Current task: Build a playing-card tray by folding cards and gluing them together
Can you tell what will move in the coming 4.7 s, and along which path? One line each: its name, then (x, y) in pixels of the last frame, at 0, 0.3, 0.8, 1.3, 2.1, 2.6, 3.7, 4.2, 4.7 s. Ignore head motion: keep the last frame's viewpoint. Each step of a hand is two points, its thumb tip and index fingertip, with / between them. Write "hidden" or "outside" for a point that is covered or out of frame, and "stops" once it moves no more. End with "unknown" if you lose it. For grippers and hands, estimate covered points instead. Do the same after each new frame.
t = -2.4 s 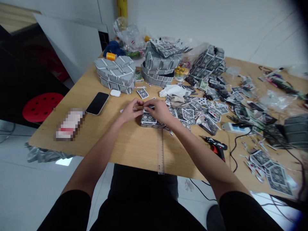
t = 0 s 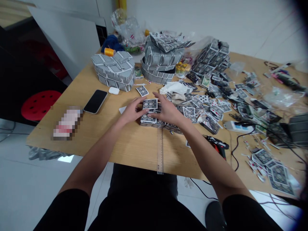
left hand: (148, 110)/(148, 98) (149, 111)/(147, 99) (147, 107)/(146, 99) (145, 105)/(145, 100) (144, 106)/(145, 99) (143, 104)/(146, 103) (146, 108)/(146, 104) (143, 106)/(146, 103) (143, 105)/(144, 104)
right hand: (149, 115)/(151, 93) (151, 114)/(153, 91) (150, 113)/(149, 102) (153, 101)/(151, 104) (155, 91)/(156, 98) (155, 91)/(157, 99) (153, 99)/(156, 100) (153, 99)/(155, 101) (152, 101)/(154, 87)

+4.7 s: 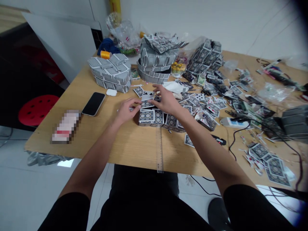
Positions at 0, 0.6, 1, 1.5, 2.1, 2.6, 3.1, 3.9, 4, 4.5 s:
right hand: (149, 101)/(150, 88) (147, 105)/(142, 105) (143, 105)/(140, 105) (144, 104)/(142, 105) (146, 105)/(144, 107) (151, 106)/(145, 107) (152, 107)/(149, 109) (153, 110)/(149, 110) (153, 110)/(148, 110) (155, 107)/(151, 105)

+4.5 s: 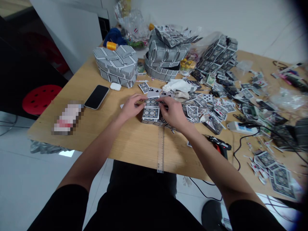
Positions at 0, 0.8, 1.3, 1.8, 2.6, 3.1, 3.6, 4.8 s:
left hand: (145, 104)/(148, 100) (144, 105)/(145, 102) (146, 103)/(144, 104) (144, 105)/(146, 100) (144, 108)/(151, 100) (147, 101)/(150, 100) (145, 98)/(147, 99) (150, 107)/(153, 104)
right hand: (160, 104)/(156, 102) (161, 101)/(155, 100) (157, 98)/(151, 93) (152, 107)/(151, 106) (161, 115)/(154, 107) (158, 113)/(150, 105) (148, 112)/(149, 104) (154, 121)/(156, 112)

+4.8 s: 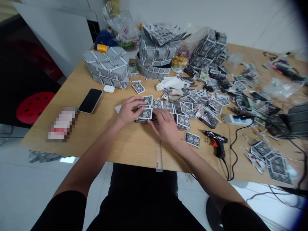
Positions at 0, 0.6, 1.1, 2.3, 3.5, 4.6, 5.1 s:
left hand: (144, 107)/(147, 104) (143, 107)/(146, 104) (145, 107)/(148, 101) (148, 110)/(149, 103) (152, 125)/(160, 105) (149, 126)/(147, 97) (147, 125)/(146, 98)
right hand: (149, 121)/(150, 111) (187, 107)/(187, 104) (179, 110)/(180, 104) (174, 112)/(174, 107) (167, 127)/(165, 108) (191, 109)/(183, 103) (178, 132)/(183, 101)

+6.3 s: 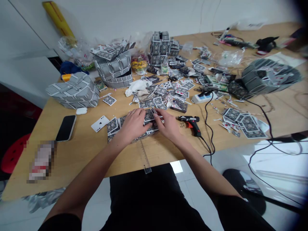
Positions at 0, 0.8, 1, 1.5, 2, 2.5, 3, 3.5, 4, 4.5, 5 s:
left hand: (150, 123)/(147, 115) (149, 117)/(149, 115) (146, 115)/(149, 115) (140, 120)/(141, 114) (114, 130)/(115, 123) (117, 131)/(118, 123) (118, 131)/(119, 124) (118, 130)/(118, 124) (118, 130)/(118, 124) (131, 144)/(125, 121) (133, 143)/(130, 118)
right hand: (154, 115)/(151, 110) (150, 129)/(152, 110) (157, 124)/(155, 111) (147, 132)/(146, 114) (146, 123)/(145, 118) (146, 123)/(145, 118) (144, 125)/(144, 119) (144, 125)/(145, 113) (144, 125)/(144, 115) (144, 143)/(141, 124) (141, 143)/(139, 125)

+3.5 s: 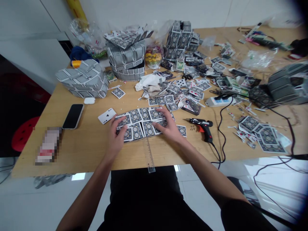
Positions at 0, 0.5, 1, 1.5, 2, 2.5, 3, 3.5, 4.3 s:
left hand: (125, 125)/(125, 118) (125, 125)/(125, 119) (137, 141)/(133, 117) (139, 140)/(139, 114) (139, 137)/(139, 115) (139, 138)/(139, 115) (140, 138)/(139, 115) (141, 138)/(140, 114) (110, 131)/(110, 123)
right hand: (153, 123)/(155, 111) (153, 123)/(154, 112) (151, 142)/(150, 121) (148, 141)/(148, 122) (146, 139)/(140, 113) (146, 139)/(141, 113) (145, 140)/(140, 113) (145, 140)/(139, 113) (172, 114)/(167, 114)

